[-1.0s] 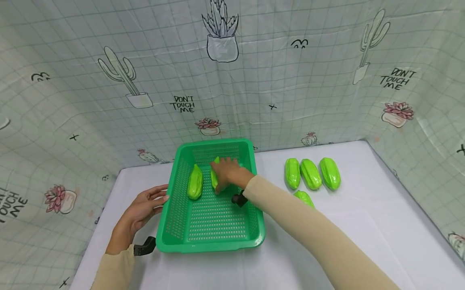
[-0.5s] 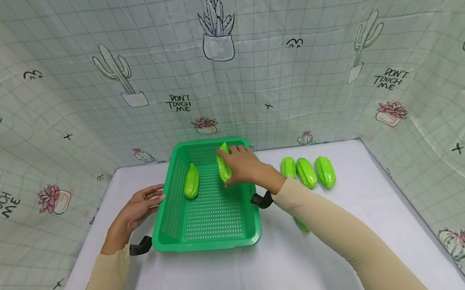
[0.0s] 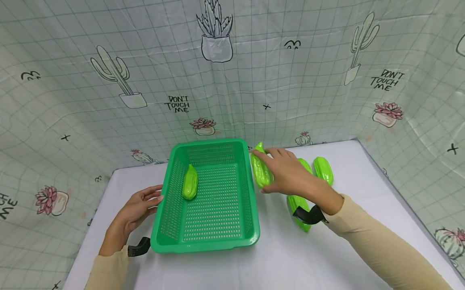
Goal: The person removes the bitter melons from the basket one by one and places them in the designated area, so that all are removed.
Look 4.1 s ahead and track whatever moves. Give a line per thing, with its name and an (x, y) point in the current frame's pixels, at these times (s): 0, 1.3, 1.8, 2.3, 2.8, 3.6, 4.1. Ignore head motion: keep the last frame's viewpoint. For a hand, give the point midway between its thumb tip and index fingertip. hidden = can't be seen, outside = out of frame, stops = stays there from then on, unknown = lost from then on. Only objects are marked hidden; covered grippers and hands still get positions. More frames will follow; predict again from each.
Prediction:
green toy bitter melon: (261, 167) (316, 210) (311, 215) stops
green toy bitter melon: (190, 183) (190, 183) (190, 183) (190, 183) (189, 182) (270, 170) (343, 202)
right hand: (258, 170) (314, 210) (245, 180) (192, 182) (188, 184) (266, 175) (336, 204)

